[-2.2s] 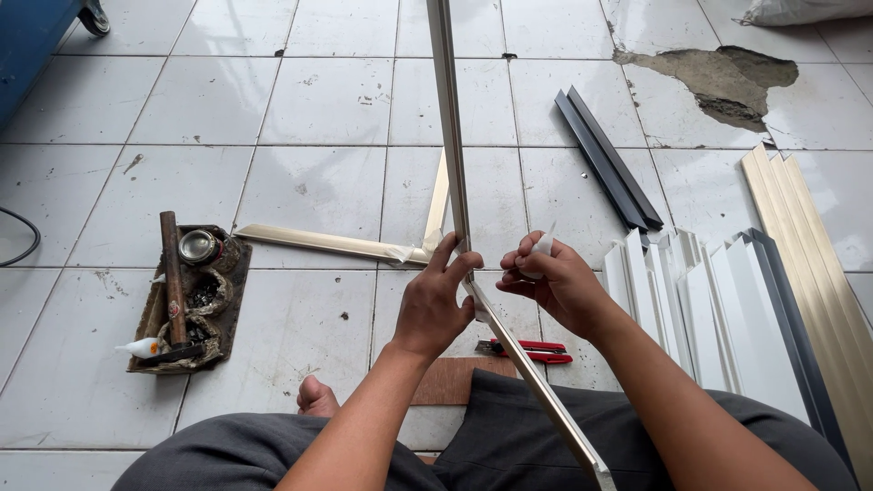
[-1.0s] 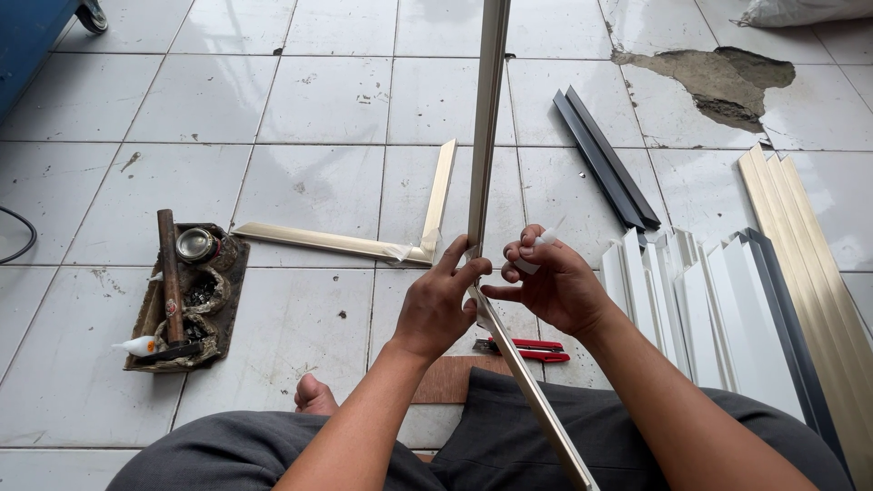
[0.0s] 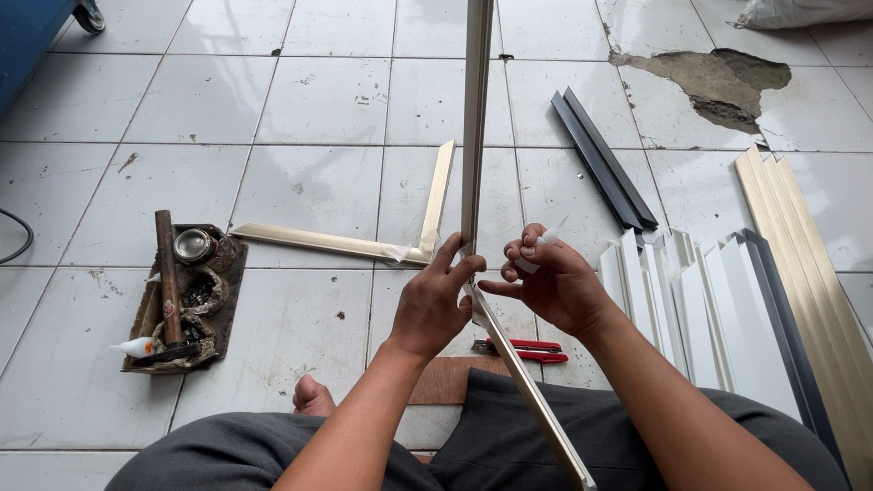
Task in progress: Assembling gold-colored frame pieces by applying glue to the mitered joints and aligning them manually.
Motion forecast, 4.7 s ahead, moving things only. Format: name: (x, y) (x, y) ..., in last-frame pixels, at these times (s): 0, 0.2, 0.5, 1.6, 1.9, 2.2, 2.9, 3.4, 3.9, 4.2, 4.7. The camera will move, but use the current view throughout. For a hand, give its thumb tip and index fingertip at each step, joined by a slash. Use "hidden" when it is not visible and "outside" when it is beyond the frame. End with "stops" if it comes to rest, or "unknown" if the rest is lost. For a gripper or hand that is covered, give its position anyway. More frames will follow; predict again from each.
gold L-shaped frame half with taped corner: (469, 218) (471, 218) (471, 218) (469, 217) (470, 217) (469, 218) (469, 219) (469, 219) (464, 219) (451, 215) (426, 216)
small white glue bottle: (535, 252) (534, 252) (530, 255) (509, 291) (508, 289) (506, 288) (505, 288) (505, 288) (505, 288) (536, 270) (558, 288)
right hand: (528, 251)/(531, 241) (528, 250)/(529, 240) (520, 253)/(521, 244) (501, 307)/(494, 301) (500, 305)/(493, 296) (498, 304)/(491, 297) (495, 304)/(490, 298) (495, 301)/(490, 298) (496, 301)/(492, 296) (531, 276)/(527, 265) (565, 301)/(554, 284)

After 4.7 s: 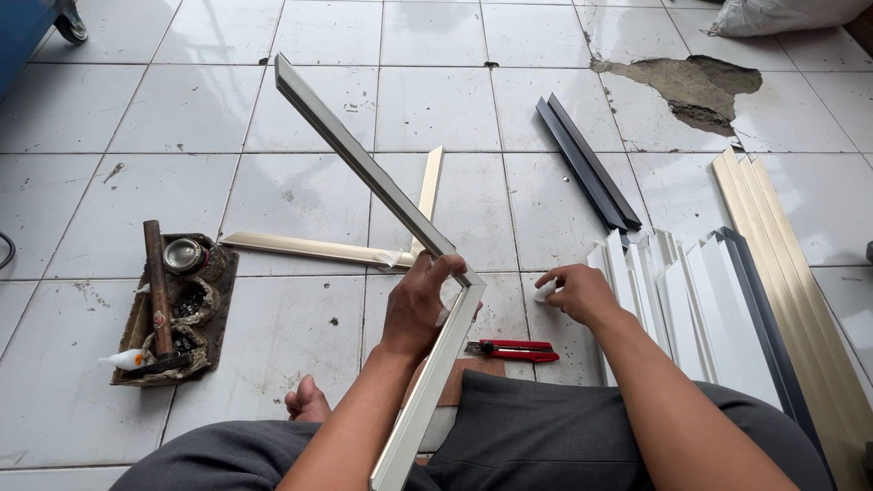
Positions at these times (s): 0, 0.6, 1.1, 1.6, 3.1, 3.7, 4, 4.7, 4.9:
gold L-shaped frame half with taped corner: (413, 221) (416, 225) (411, 225) (408, 224) (397, 220) (385, 225) (389, 224) (384, 227) (382, 230)
left hand: (456, 294)/(465, 272) (451, 296)/(466, 273) (456, 293)/(466, 270) (462, 286)/(463, 265) (421, 230)/(427, 242) (403, 226)/(406, 235) (407, 224)/(411, 236) (393, 228)/(402, 240) (393, 230)/(402, 237)
right hand: (552, 302)/(542, 285) (574, 301)/(553, 275) (507, 243)/(508, 253) (503, 262)/(491, 272) (537, 236)/(509, 237) (498, 252)/(470, 272) (472, 260)/(460, 283) (443, 337)/(463, 349) (432, 327)/(464, 342)

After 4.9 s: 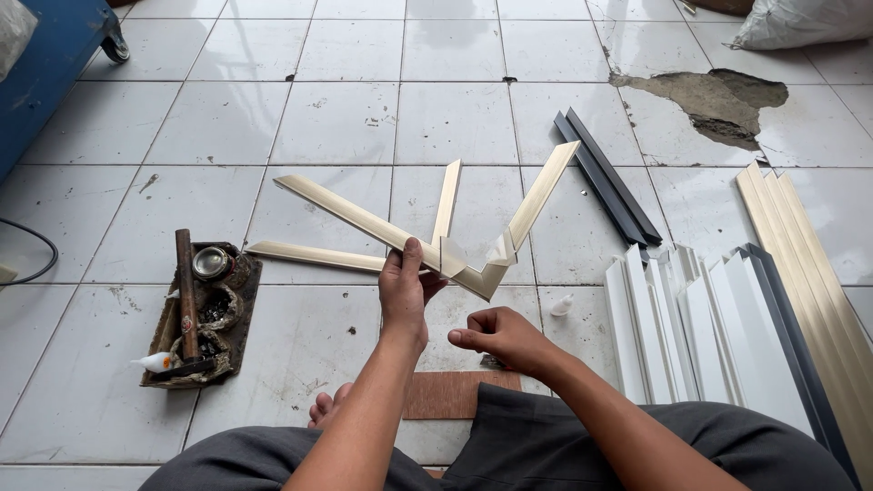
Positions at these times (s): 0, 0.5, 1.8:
gold L-shaped frame half with taped corner: (401, 241) (456, 272) (459, 261)
gold L-shaped frame half with taped corner: (371, 263) (371, 263) (396, 229)
left hand: (412, 241)/(420, 248) (481, 267)/(481, 281) (442, 281)/(441, 261)
right hand: (450, 338)/(481, 353) (498, 269)/(493, 284) (528, 252)/(512, 266)

